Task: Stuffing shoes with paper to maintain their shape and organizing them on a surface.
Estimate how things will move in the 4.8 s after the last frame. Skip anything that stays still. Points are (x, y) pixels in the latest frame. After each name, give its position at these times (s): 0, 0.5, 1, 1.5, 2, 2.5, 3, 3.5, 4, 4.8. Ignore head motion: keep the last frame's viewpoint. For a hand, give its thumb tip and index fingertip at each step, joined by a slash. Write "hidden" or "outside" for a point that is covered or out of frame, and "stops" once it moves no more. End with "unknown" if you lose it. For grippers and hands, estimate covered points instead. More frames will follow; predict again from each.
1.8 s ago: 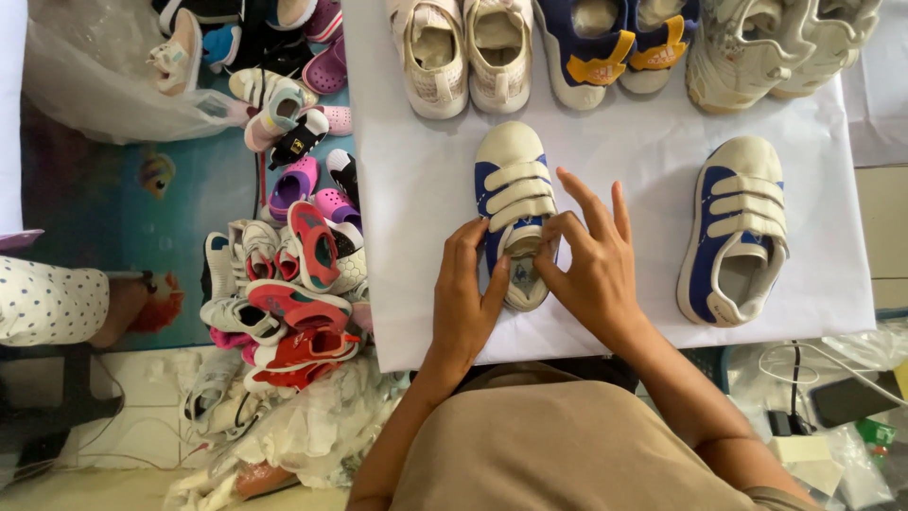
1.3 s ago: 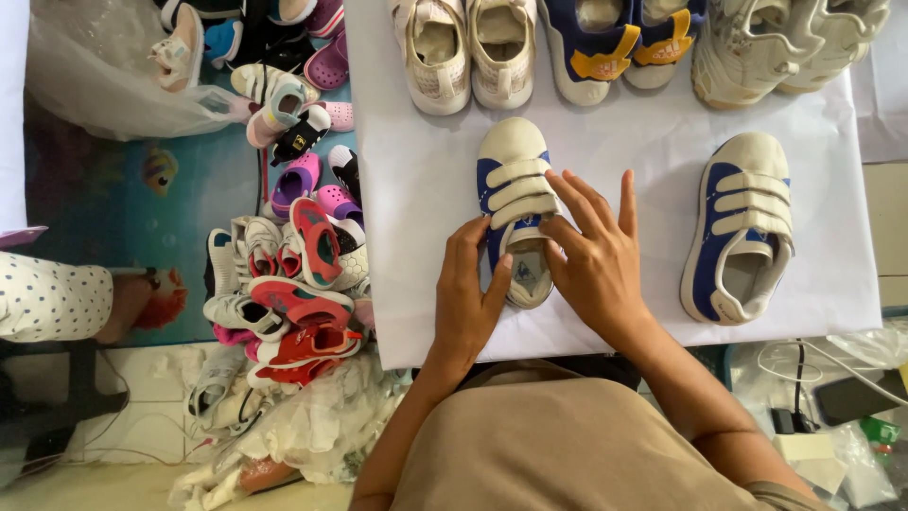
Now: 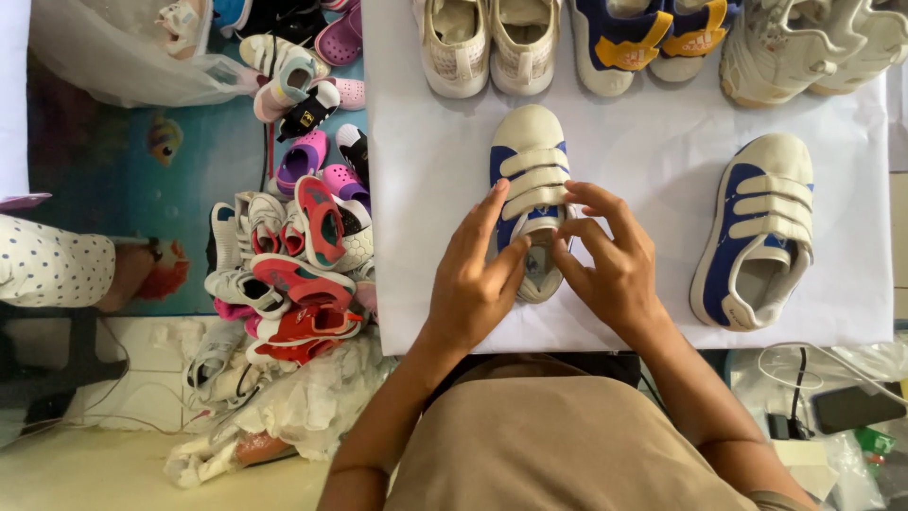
left hand: (525, 239)/(528, 235) (547, 211)/(567, 170) (553, 218)/(578, 200) (557, 200)/(580, 198) (553, 226)/(539, 202) (544, 221)/(542, 219) (543, 209)/(551, 196) (547, 220)/(547, 216) (524, 222)/(513, 202) (530, 233)/(513, 166)
right hand: (557, 223)/(562, 232) (567, 220)/(565, 231) (568, 222)/(567, 236) (562, 230)/(573, 232) (549, 235)/(560, 238) (564, 227)/(556, 231) (561, 228)/(555, 232) (550, 231)/(570, 244) (556, 231)/(574, 243) (542, 227)/(571, 194)

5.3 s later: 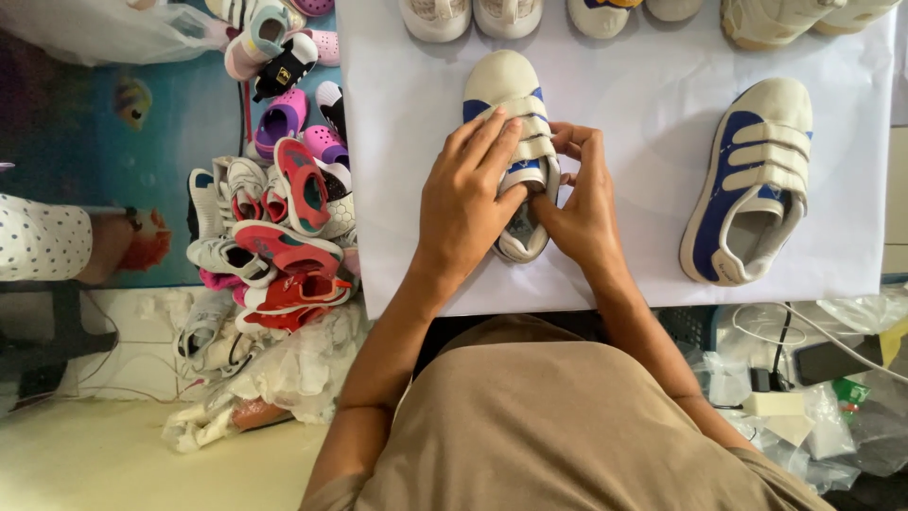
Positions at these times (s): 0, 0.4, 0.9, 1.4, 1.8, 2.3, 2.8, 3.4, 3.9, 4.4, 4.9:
left hand: (520, 178)/(519, 125) (520, 187)/(524, 184) (514, 160)/(521, 176) (534, 160)/(528, 183) (542, 183)/(552, 173) (515, 172)/(540, 127) (555, 169)/(562, 162) (539, 168)/(539, 168) (536, 163)/(545, 163) (508, 176)/(519, 164) (511, 195)/(495, 174)

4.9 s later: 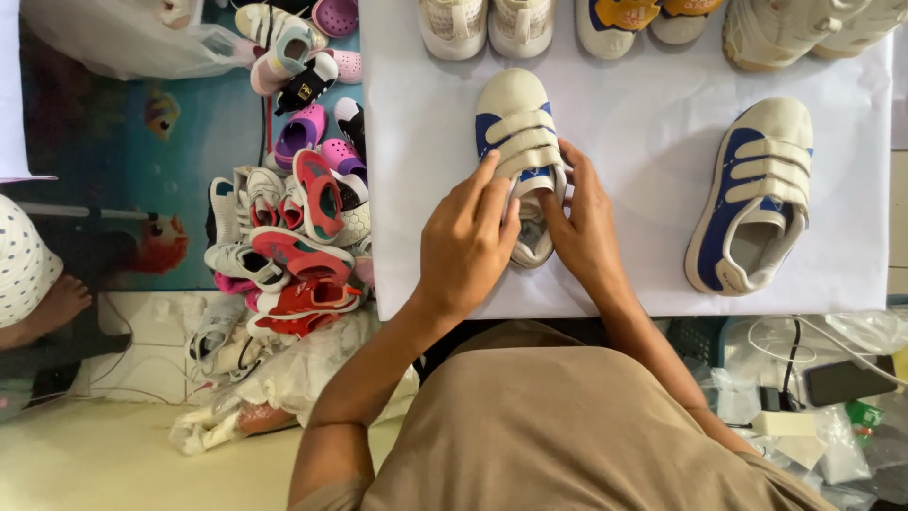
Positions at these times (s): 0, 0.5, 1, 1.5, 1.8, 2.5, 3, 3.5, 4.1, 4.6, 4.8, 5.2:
left hand: (522, 202)/(507, 182) (510, 217)/(489, 172) (539, 211)/(495, 177) (534, 216)/(501, 143) (450, 213)/(313, 147) (537, 210)/(531, 210) (547, 181)/(540, 184) (552, 185)/(566, 181) (544, 173)/(544, 179) (535, 184)/(539, 190) (525, 206)/(534, 200) (489, 219)/(498, 188)
right hand: (542, 190)/(559, 143) (537, 198)/(561, 143) (546, 204)/(566, 148) (544, 202)/(572, 144) (544, 207)/(573, 151) (538, 215)/(575, 147) (548, 214)/(569, 149) (542, 206)/(570, 139) (547, 214)/(567, 139) (539, 215)/(567, 133) (549, 209)/(573, 139) (533, 217)/(577, 133)

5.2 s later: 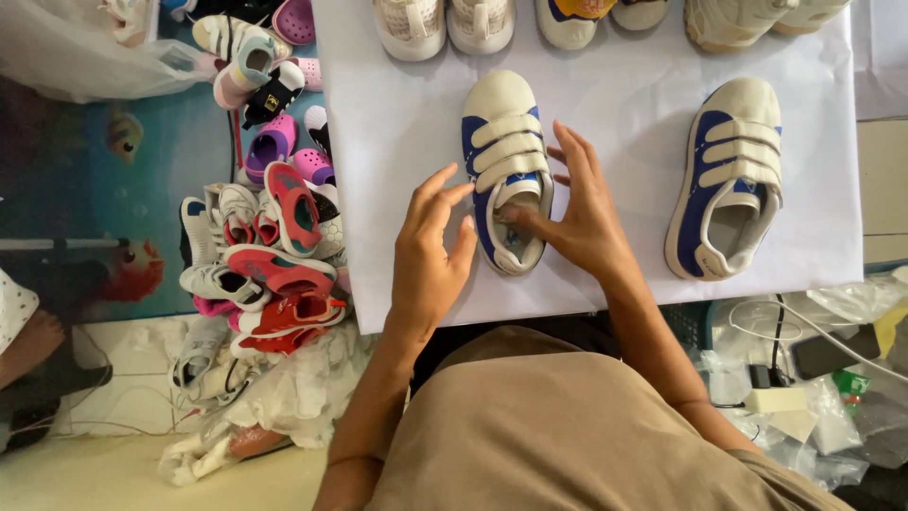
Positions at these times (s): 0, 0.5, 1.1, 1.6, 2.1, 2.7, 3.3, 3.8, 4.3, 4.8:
left hand: (468, 218)/(474, 185) (505, 236)/(481, 175) stops
right hand: (513, 212)/(552, 124) (520, 217)/(503, 109) (522, 219)/(522, 212) (513, 195)/(524, 208) (510, 216)/(519, 212) (522, 206)/(517, 208) (509, 210)/(515, 212) (521, 204)/(518, 210) (516, 199)/(512, 211) (518, 221)/(518, 220)

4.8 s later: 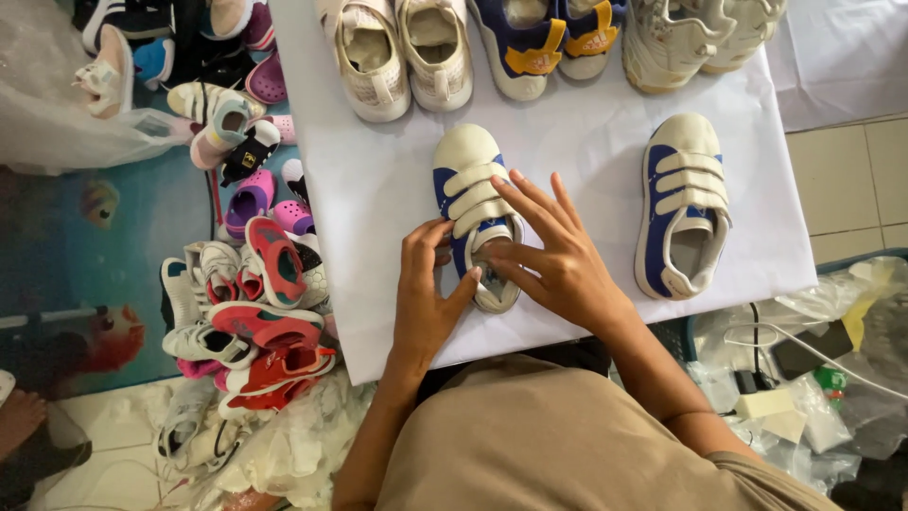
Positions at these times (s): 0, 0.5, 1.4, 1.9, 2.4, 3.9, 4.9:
left hand: (479, 266)/(451, 220) (480, 263)/(451, 218) (477, 263)/(449, 218) (478, 260)/(453, 222) (478, 259)/(449, 223) (485, 237)/(460, 181) (473, 230)/(462, 176)
right hand: (489, 256)/(489, 254) (499, 246)/(490, 245) (490, 240)/(487, 247) (484, 244)/(487, 248) (502, 228)/(508, 190) (504, 241)/(510, 182) (502, 234)/(509, 178)

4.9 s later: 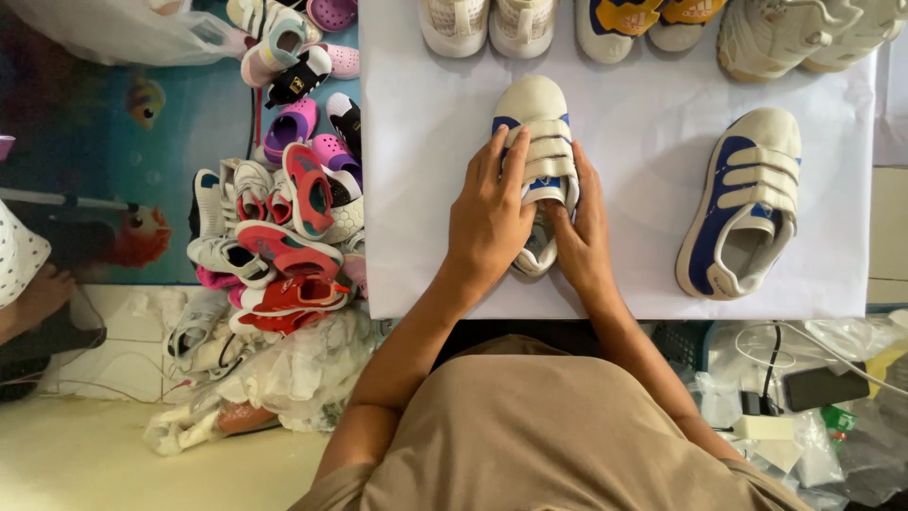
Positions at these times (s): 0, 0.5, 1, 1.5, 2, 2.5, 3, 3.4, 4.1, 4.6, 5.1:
left hand: (520, 194)/(525, 132) (522, 197)/(523, 131) (529, 194)/(524, 132) (533, 203)/(524, 132) (523, 202)/(523, 132) (542, 220)/(534, 176) (589, 280)/(540, 230) (590, 277)/(537, 223) (591, 279)/(542, 219) (595, 282)/(544, 225) (599, 278)/(531, 219)
right hand: (551, 204)/(573, 145) (553, 204)/(574, 145) (552, 203)/(574, 145) (555, 213)/(573, 145) (553, 225)/(570, 147) (554, 222)/(571, 150) (551, 213)/(570, 150) (548, 210)/(569, 147) (557, 224)/(572, 155) stops

